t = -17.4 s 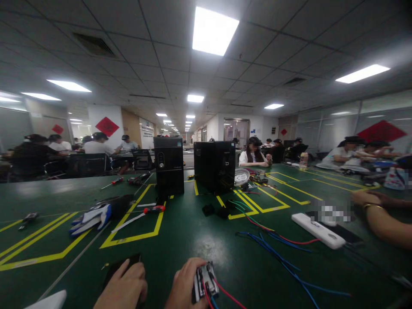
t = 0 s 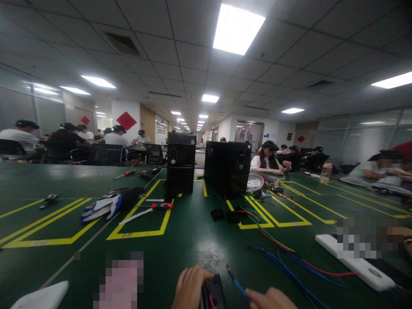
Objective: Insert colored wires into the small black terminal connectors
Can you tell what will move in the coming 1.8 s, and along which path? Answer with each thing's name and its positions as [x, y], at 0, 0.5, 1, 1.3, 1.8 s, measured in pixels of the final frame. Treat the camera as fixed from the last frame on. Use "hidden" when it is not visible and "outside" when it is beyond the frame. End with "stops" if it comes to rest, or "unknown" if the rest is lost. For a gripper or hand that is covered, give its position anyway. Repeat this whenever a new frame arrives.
blue wire with metal terminal: hidden [254, 206] [240, 209] stops

